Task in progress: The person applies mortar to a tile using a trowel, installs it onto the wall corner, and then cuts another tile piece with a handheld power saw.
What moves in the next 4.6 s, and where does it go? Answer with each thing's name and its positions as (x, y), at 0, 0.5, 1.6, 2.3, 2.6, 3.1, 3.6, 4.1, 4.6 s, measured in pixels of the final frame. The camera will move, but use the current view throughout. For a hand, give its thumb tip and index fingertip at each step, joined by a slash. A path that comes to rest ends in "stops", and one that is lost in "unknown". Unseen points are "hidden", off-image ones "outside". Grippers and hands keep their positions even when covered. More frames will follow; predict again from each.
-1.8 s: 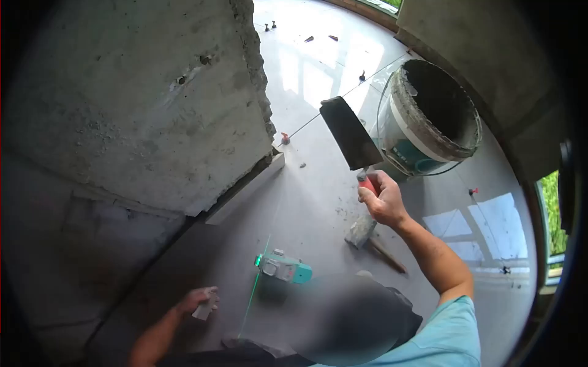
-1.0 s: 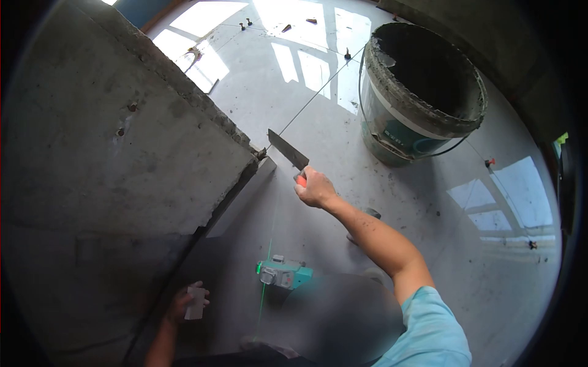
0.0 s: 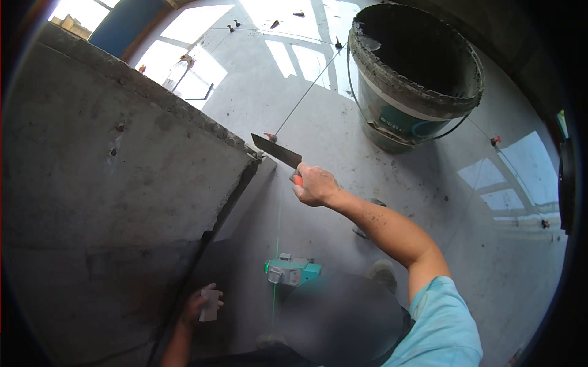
trowel with red handle: (282, 157) (295, 169) (280, 190) (245, 214) (232, 229) (217, 253) (213, 284) (288, 196) (281, 189)
small rectangular tile piece: (210, 305) (208, 306) (209, 307) (203, 315) (196, 317) (193, 321) (192, 322) (197, 305) (199, 306)
left hand: (206, 296)/(214, 285) (205, 297)/(212, 285) (207, 300)/(214, 288) (199, 309)/(206, 296) (190, 312)/(197, 298) (188, 316)/(194, 302) (186, 318)/(193, 303) (193, 300)/(202, 286) (195, 300)/(203, 286)
right hand: (298, 185)/(302, 178) (310, 187)/(315, 187) (297, 197)/(296, 204) (251, 227)/(257, 233) (236, 245)/(242, 249) (220, 272)/(228, 273) (228, 301)/(233, 302) (309, 220)/(314, 214) (296, 215)/(299, 208)

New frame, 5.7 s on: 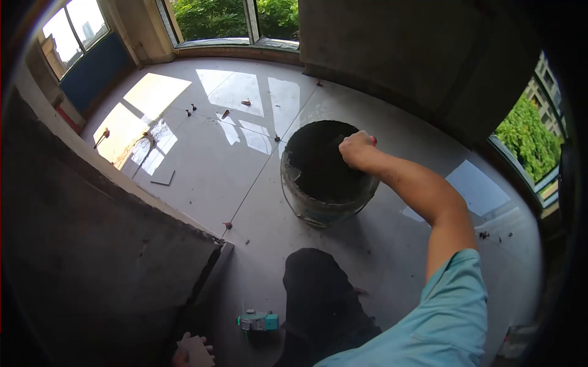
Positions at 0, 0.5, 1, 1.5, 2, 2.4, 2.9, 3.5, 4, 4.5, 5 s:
trowel with red handle: (338, 147) (334, 168) (337, 178) (354, 164) (288, 222) (289, 238) (364, 181) (391, 222) (370, 212) (281, 285) (272, 288)
small rectangular tile piece: (196, 351) outside (215, 366) (233, 302) (253, 267) (250, 270) (225, 274) (223, 273) (225, 289) (214, 295) (199, 302)
left hand: (177, 344)/(186, 333) outside/(203, 353) (196, 366)/(202, 350) (211, 300)/(225, 285) (238, 263)/(249, 248) (225, 267)/(231, 245) (204, 277)/(211, 255) (202, 277)/(210, 254) (204, 292)/(211, 270) (191, 301)/(192, 279) (179, 308)/(180, 289)
right hand: (355, 155)/(356, 154) (352, 172)/(351, 169) (357, 171)/(357, 170) (387, 162)/(391, 160) (324, 237)/(322, 229) (322, 243)/(319, 239) (380, 211)/(386, 206) (409, 257)/(410, 247) (390, 228)/(392, 237) (327, 302)/(326, 300) (323, 299)/(329, 295)

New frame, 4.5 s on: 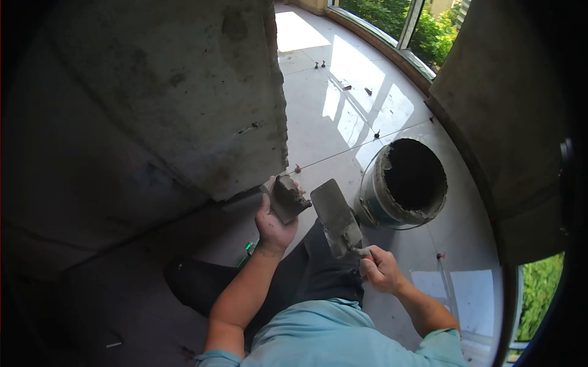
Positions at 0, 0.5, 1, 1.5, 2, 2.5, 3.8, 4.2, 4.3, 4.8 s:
trowel with red handle: (341, 226) (332, 224) (328, 221) (353, 196) (355, 190) (419, 224) (349, 223) (359, 218) (358, 216) (337, 241)
small rectangular tile piece: (286, 199) (266, 198) (292, 221) (302, 225) (320, 231) (300, 214) (297, 211) (295, 209) (297, 207) (289, 197)
left hand: (263, 191)/(278, 176) (244, 191)/(258, 178) (277, 208)/(299, 200) (283, 215)/(306, 204) (305, 220)/(325, 213) (284, 205)/(303, 199) (288, 204)/(296, 197) (280, 200)/(294, 193) (281, 199)/(296, 190) (275, 194)/(287, 181)
right hand: (363, 260)/(361, 260) (361, 257)/(364, 258) (359, 247)/(360, 239) (377, 231)/(380, 223) (378, 220)/(384, 217) (421, 245)/(418, 250) (378, 247)/(379, 242) (386, 252)/(386, 240) (382, 253)/(383, 242) (364, 258)/(361, 267)

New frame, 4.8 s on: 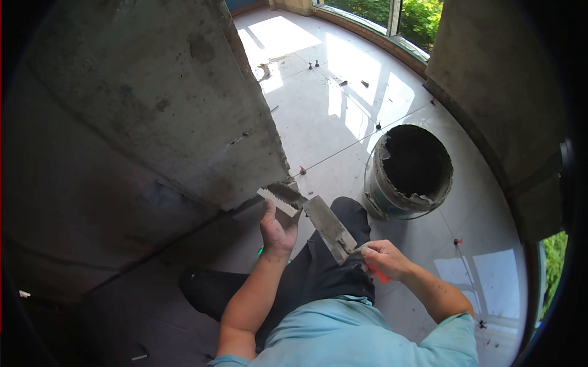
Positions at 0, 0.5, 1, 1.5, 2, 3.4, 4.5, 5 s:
trowel with red handle: (336, 237) (339, 227) (335, 229) (331, 222) (333, 208) (412, 209) stops
small rectangular tile piece: (282, 198) (296, 212) (297, 218) (287, 224) (285, 233) (216, 228) (231, 213) (231, 211)
left hand: (267, 197)/(279, 183) (275, 206)/(295, 195) (279, 212)/(297, 201) (270, 216)/(287, 204) (268, 223)/(291, 217) (211, 226)/(211, 228) (231, 218)/(229, 218) (232, 218)/(231, 217)
right hand: (363, 251)/(362, 261) (371, 235)/(362, 244) (365, 243)/(361, 250) (362, 243)/(361, 242) (366, 236)/(368, 230) (282, 230)/(284, 223) (285, 248)/(286, 244) (285, 250)/(286, 246)

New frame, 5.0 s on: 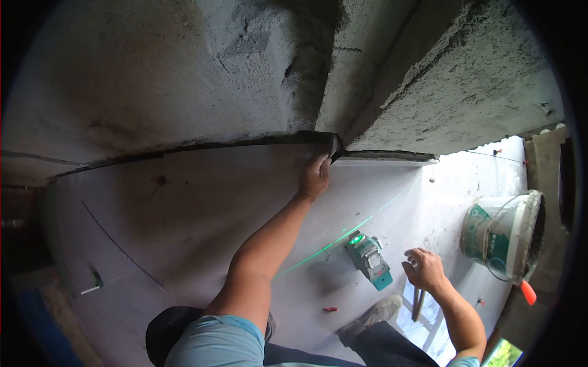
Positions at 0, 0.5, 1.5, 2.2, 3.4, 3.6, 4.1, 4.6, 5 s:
left hand: (329, 161)/(328, 157) (333, 147)/(328, 136) (338, 148)/(336, 139) (338, 148)/(338, 146) stops
right hand: (406, 264)/(408, 257) (415, 245)/(418, 240) (413, 235)/(427, 218) stops

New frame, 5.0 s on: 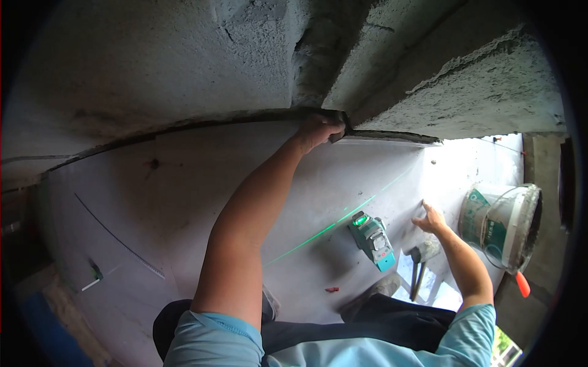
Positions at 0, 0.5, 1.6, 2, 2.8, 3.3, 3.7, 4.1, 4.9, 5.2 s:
small rectangular tile piece: (337, 127) (336, 127) (336, 126) (337, 127) (336, 128) (334, 126) (335, 126) (322, 128) (288, 146) (325, 171)
left hand: (344, 126)/(340, 126) (343, 126)/(338, 126) (307, 118)/(308, 120) (329, 129)/(330, 117) (314, 125)/(322, 116) (338, 121)/(333, 122) (339, 124)/(334, 129) (309, 121)/(313, 125) (267, 143)/(277, 142) (297, 162)/(308, 161)
right hand: (414, 221)/(427, 200) (414, 221)/(427, 200) (413, 223)/(426, 199) (413, 223)/(426, 199) (413, 224)/(426, 200) (412, 224)/(427, 201) (413, 225)/(427, 201) (413, 225)/(427, 201) (415, 225)/(427, 200) (404, 200)/(405, 188)

